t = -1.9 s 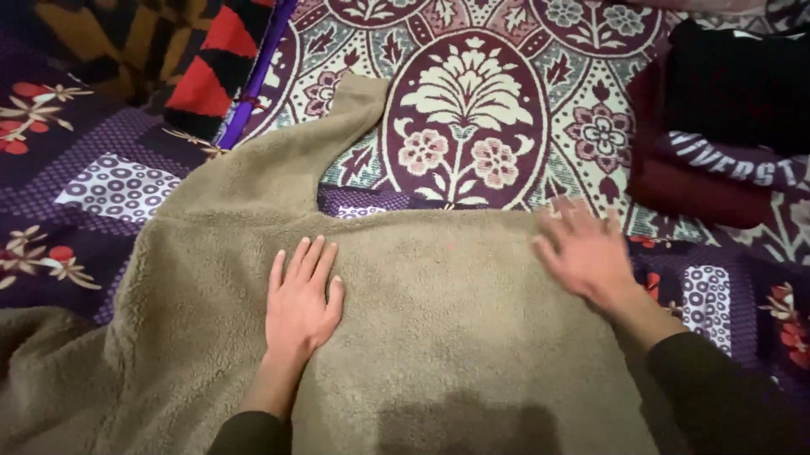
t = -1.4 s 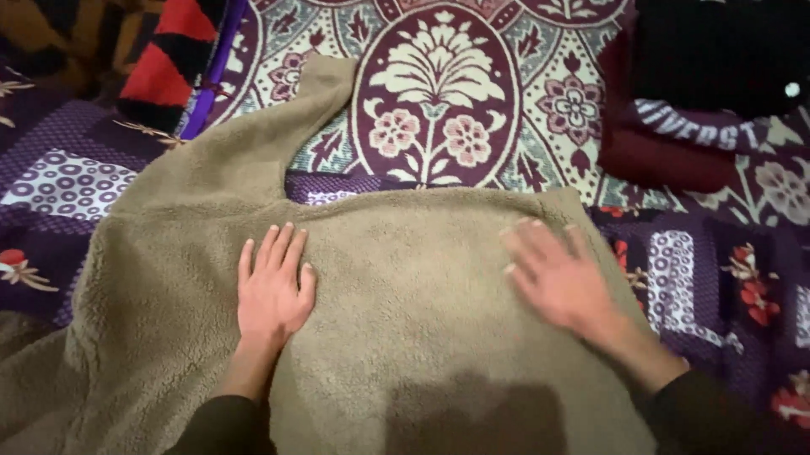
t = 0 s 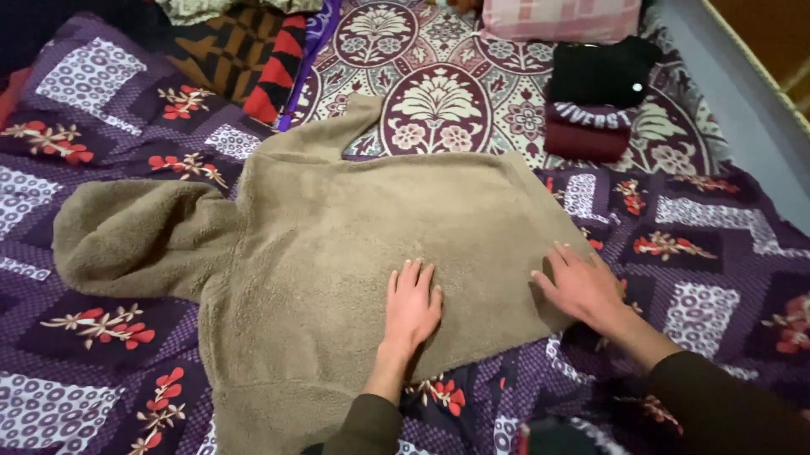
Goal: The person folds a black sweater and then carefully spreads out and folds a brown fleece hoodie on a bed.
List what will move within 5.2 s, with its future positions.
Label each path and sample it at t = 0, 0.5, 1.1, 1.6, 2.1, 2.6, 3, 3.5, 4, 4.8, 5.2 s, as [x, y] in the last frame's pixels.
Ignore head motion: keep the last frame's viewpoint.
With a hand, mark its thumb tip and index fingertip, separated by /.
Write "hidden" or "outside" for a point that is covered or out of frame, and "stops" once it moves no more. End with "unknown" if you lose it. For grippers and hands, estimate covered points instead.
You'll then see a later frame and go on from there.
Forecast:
brown fleece hoodie: [354, 259] [354, 259] [369, 263] [370, 271] [374, 290] [381, 287] [361, 286] [354, 285] [355, 278] [373, 285] [378, 280]
left hand: [439, 288]/[432, 267] [409, 215]/[407, 205] [360, 186]/[362, 175] [319, 193]/[326, 186] [335, 268]/[339, 251] [434, 210]/[427, 193] [407, 224]/[406, 214] [299, 228]/[280, 193] [287, 223]/[279, 202] [241, 253]/[235, 268] [264, 252]/[267, 250]
right hand: [534, 274]/[549, 252] [446, 209]/[446, 194] [485, 171]/[489, 153] [529, 197]/[524, 184] [564, 229]/[553, 209] [482, 199]/[479, 177] [530, 207]/[541, 186] [343, 185]/[358, 200] [373, 202]/[360, 205] [368, 288]/[366, 275] [388, 284]/[387, 261]

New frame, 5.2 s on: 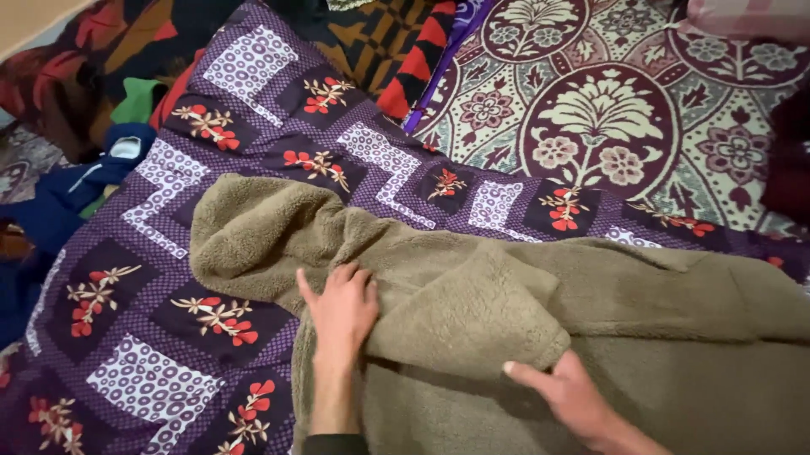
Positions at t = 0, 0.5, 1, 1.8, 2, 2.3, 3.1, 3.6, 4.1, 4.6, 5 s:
brown fleece hoodie: [487, 335] [471, 329] [480, 333] [468, 335] [471, 337] [473, 332] [477, 333] [475, 325] [459, 323] [461, 324] [474, 334]
left hand: [373, 283]/[375, 278] [407, 240]/[394, 222] [386, 257]/[397, 266] [403, 233]/[392, 243] [422, 262]/[425, 252] [464, 349]/[448, 324] [470, 287]/[462, 261] [455, 280]/[444, 258] [407, 243]/[392, 227] [527, 290]/[520, 261] [523, 290]/[511, 263]
right hand: [506, 365]/[507, 328] [499, 286]/[506, 258] [524, 278]/[531, 267] [744, 279]/[771, 276] [691, 283]/[732, 255] [564, 343]/[550, 309] [641, 269]/[651, 259] [677, 270]/[686, 253] [533, 296]/[545, 259] [535, 293]/[547, 259] [682, 312]/[709, 273]

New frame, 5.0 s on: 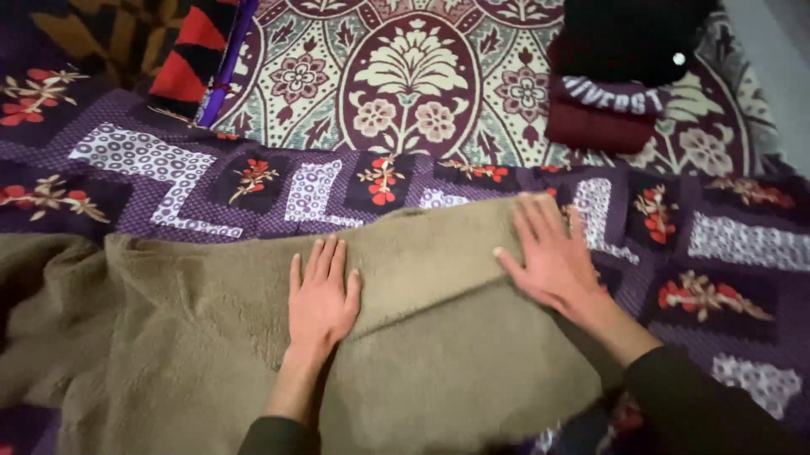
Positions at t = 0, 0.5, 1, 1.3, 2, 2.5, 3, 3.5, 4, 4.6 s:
brown fleece hoodie: [316, 335] [306, 347] [294, 355] [297, 318] [309, 282] [306, 290] [305, 286] [308, 300] [226, 305] [223, 297]
left hand: [357, 272]/[344, 244] outside/[389, 448] [264, 446]/outside [225, 331]/[212, 344] [322, 273]/[327, 233] [391, 254]/[379, 227] [373, 352]/[363, 317] [254, 440]/[245, 443] [116, 357]/[161, 339] [180, 303]/[177, 278]
right hand: [496, 251]/[513, 208] [533, 405]/[496, 365] [590, 333]/[574, 317] [565, 247]/[558, 230] [415, 255]/[405, 224] [474, 217]/[473, 186] [386, 284]/[379, 249] [293, 366]/[304, 377] [174, 192]/[169, 197] [113, 13]/[113, 36]

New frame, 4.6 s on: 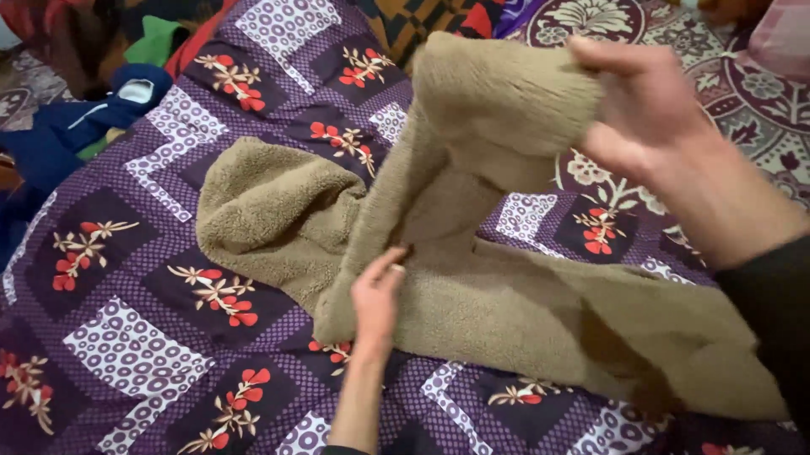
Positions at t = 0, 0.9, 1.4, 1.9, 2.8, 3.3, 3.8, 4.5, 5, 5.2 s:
brown fleece hoodie: [468, 284] [478, 296] [471, 298] [477, 294] [488, 299] [486, 304] [471, 296] [495, 312] [501, 312] [501, 305]
left hand: [401, 270]/[403, 248] [368, 285]/[366, 284] [413, 324]/[409, 319] [505, 276]/[494, 247] [459, 264]/[455, 236] [400, 282]/[389, 253] [512, 287]/[511, 259] [584, 304]/[582, 282] [603, 324]/[591, 291] [601, 323]/[588, 290]
right hand: [570, 40]/[548, 55] [558, 346]/[546, 314] [615, 363]/[594, 341] [765, 375]/[711, 325] [549, 312]/[566, 273] [547, 315]/[563, 276] [557, 316]/[564, 282] [758, 328]/[784, 310] [802, 365]/outside [794, 367]/[801, 389]

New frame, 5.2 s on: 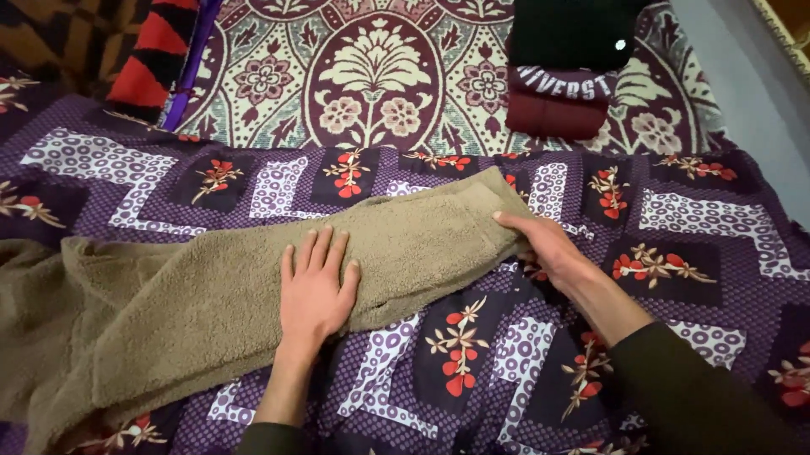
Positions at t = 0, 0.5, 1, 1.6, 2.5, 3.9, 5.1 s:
brown fleece hoodie: [272, 291] [272, 289] [270, 292] [173, 296] [57, 327] [163, 242] [371, 256]
left hand: [356, 262]/[346, 236] [437, 286]/[428, 245] [446, 282]/[425, 239] [197, 224]/[271, 214] outside [20, 265]/[116, 204] [364, 286]/[361, 248]
right hand: [499, 221]/[523, 230] [493, 219]/[523, 213] [475, 214]/[521, 191] [261, 282]/[208, 215] [122, 325]/[140, 273] [212, 373]/[196, 253] [364, 146]/[363, 126]

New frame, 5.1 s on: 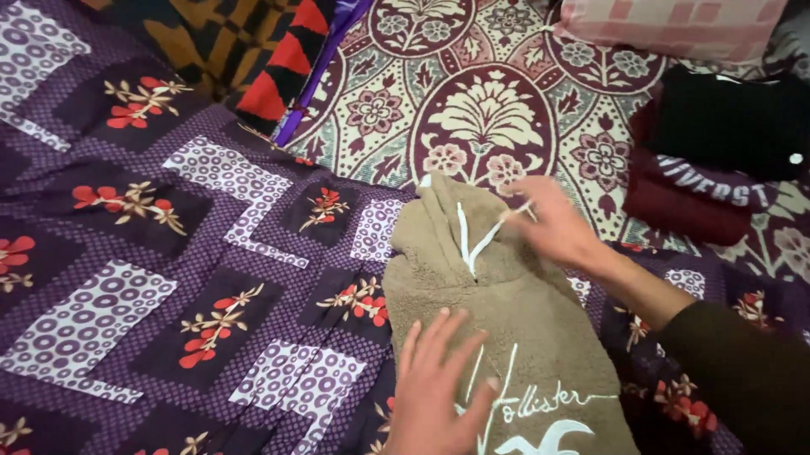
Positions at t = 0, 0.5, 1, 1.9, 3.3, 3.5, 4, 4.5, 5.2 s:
brown fleece hoodie: [494, 341] [474, 320] [516, 335] [522, 379] [538, 359] [536, 353] [524, 351] [524, 360] [517, 358]
left hand: [493, 383]/[490, 333] [424, 224]/[391, 230] [460, 171]/[437, 138] [428, 268]/[420, 255] [454, 297]/[453, 259] [421, 302]/[429, 276] [435, 297]/[429, 278] [474, 315]/[421, 280] [508, 306]/[487, 261]
right hand: [502, 216]/[501, 192] [495, 221]/[509, 231] [614, 185]/[594, 135] [597, 230]/[603, 195] [631, 246]/[594, 259] [628, 243]/[575, 248] [603, 272]/[561, 269] [579, 287]/[563, 281] [489, 273]/[484, 231]

